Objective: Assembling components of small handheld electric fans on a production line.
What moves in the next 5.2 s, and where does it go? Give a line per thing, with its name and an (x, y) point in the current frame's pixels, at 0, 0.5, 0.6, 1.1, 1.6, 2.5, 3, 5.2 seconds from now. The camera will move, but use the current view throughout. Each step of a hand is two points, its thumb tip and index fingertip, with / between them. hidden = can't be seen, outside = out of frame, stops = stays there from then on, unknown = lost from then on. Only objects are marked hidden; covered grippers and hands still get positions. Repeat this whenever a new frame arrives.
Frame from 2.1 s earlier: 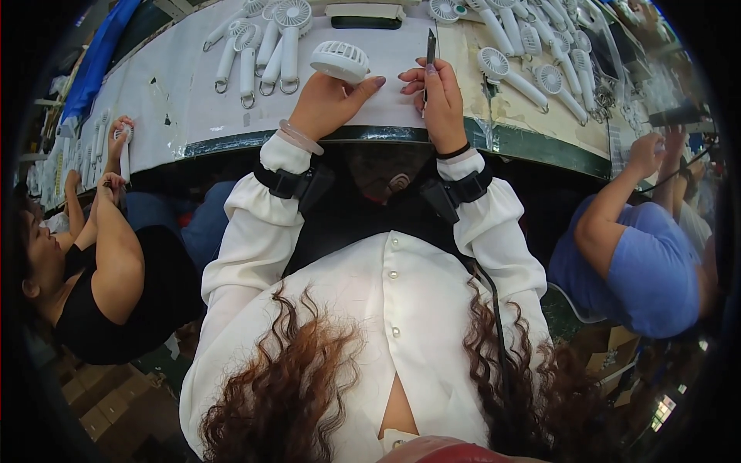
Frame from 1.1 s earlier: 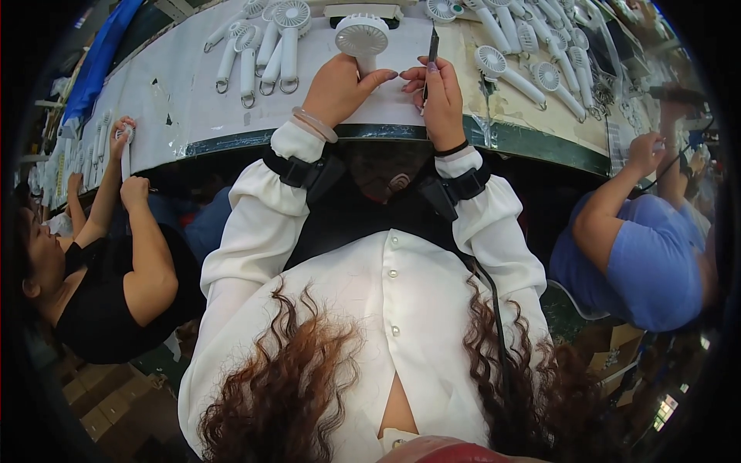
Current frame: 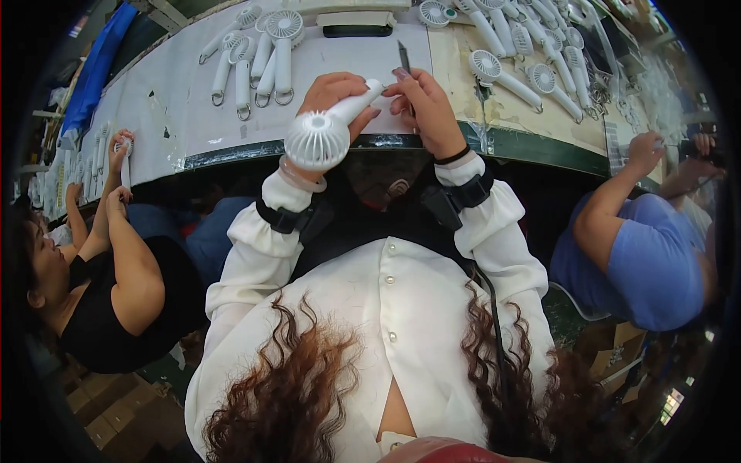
white handheld fan: (338, 119) (365, 142) (364, 142) (343, 129) (333, 124) (334, 126) hidden (336, 125)
slim metal utility knife: (408, 69) (404, 84) (405, 85) (393, 75) (378, 115) hidden hidden (369, 115)
left hand: (376, 108)/(370, 88) (369, 140)/(374, 111) (359, 139)/(355, 103) (350, 137)/(344, 108) (337, 136)/(332, 105) (337, 137)/(332, 108) unknown
right hand: (402, 74)/(391, 73) (393, 78)/(380, 73) (392, 81)/(379, 73) (393, 87)/(384, 75) (394, 125)/(376, 103) unknown

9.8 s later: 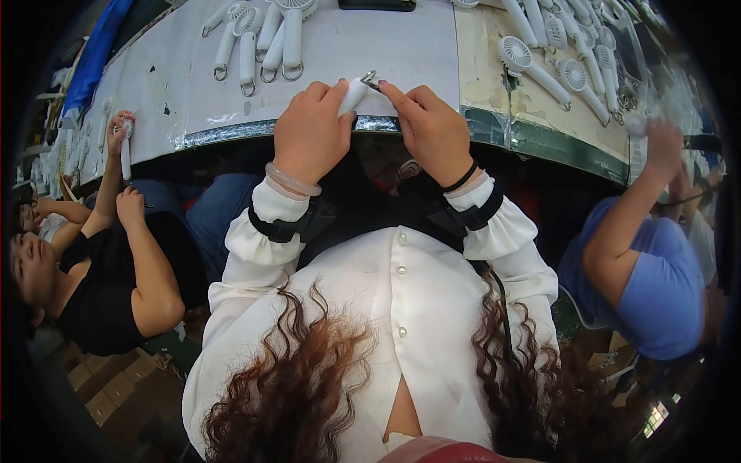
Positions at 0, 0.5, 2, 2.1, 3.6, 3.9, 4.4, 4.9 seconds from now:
white handheld fan: hidden (350, 102) (351, 101) (352, 101) (347, 33) (362, 27) (366, 35) (365, 41)
slim metal utility knife: hidden (385, 94) (386, 94) (386, 94) (392, 30) (429, 36) (434, 41) (434, 41)

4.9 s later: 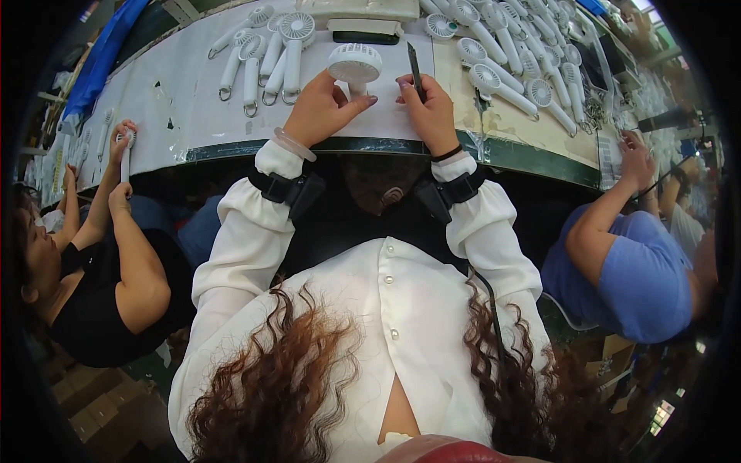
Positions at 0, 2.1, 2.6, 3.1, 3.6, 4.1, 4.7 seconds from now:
white handheld fan: (355, 72) (362, 69) (358, 62) (158, 79) (156, 85) (149, 89) (149, 89)
slim metal utility knife: (416, 72) (417, 75) (423, 70) (415, 73) (418, 76) (413, 71) (518, 90)
left hand: (373, 101)/(356, 78) (375, 113)/(346, 88) (378, 95)/(364, 80) (164, 91)/(157, 91) (176, 91)/(167, 88) (275, 61)/(273, 47) (357, 110)/(359, 102)
right hand: (404, 86)/(400, 81) (403, 89)/(400, 84) (415, 89)/(411, 84) (413, 91)/(407, 86) (420, 94)/(415, 89) (405, 92)/(401, 87) (503, 98)/(509, 88)

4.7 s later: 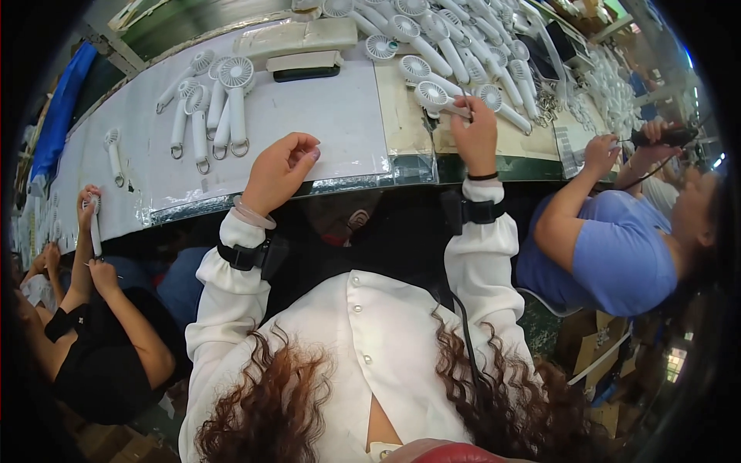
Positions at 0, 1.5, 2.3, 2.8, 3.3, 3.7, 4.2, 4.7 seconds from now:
slim metal utility knife: (468, 106) (387, 109) (403, 126) (407, 135) stops
white handheld fan: (446, 104) (340, 131) (339, 133) (319, 143) (318, 142) (321, 143) (321, 143) (313, 142)
white handheld fan: (502, 109) (502, 109) (502, 109) (503, 107) (436, 94) (408, 77) (424, 106) (410, 83)
white handheld fan: (432, 79) (432, 79) (432, 79) (432, 79) (432, 79) (381, 77) (382, 96) (368, 111)
white handheld fan: (421, 47) (421, 47) (421, 47) (421, 47) (421, 47) (416, 47) (412, 68) (377, 82)
left hand: (312, 153)/(313, 144) (306, 155)/(307, 140) (347, 163)/(354, 139) (329, 173)/(332, 149) (327, 172)/(331, 149) (330, 175)/(333, 150) (330, 174)/(335, 150) (334, 172)/(327, 152)
right hand: (455, 113)/(460, 102) (413, 121)/(404, 102) (436, 141)/(432, 131) (497, 114)/(503, 103) (434, 102)/(437, 88) (408, 79)/(414, 61) (414, 118)/(420, 97) (390, 98)/(396, 83)

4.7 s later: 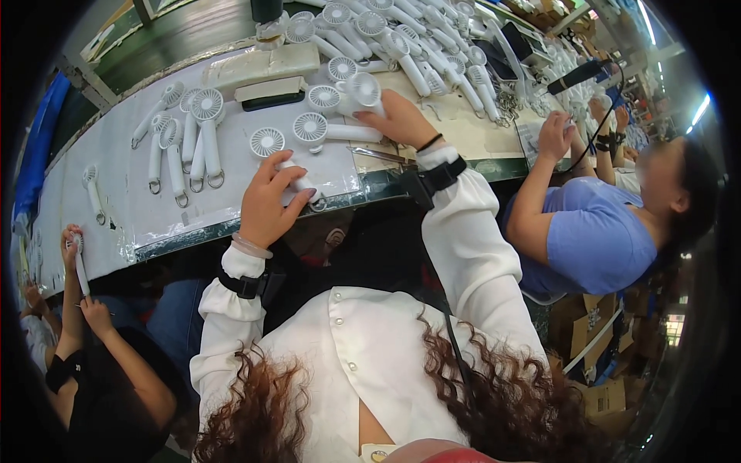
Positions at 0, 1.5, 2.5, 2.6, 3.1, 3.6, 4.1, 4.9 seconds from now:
white handheld fan: (286, 168) (285, 175) (302, 186) (302, 185) (299, 187) (283, 193) (287, 196) (288, 198)
white handheld fan: (374, 102) (353, 96) stops
left hand: (309, 195)/(300, 176) (268, 164)/(277, 157) (298, 163)/(307, 167) (297, 163)/(307, 167) (297, 169)/(303, 170) (283, 169)/(294, 173) (291, 165)/(298, 179) (292, 166)/(303, 182)
right hand: (355, 118)/(360, 102) (299, 155)/(287, 139) (311, 145)/(299, 133) (312, 147)/(299, 134) (313, 148)/(298, 136) (303, 145)/(288, 135) (307, 149)/(293, 142) (308, 155)/(294, 149)

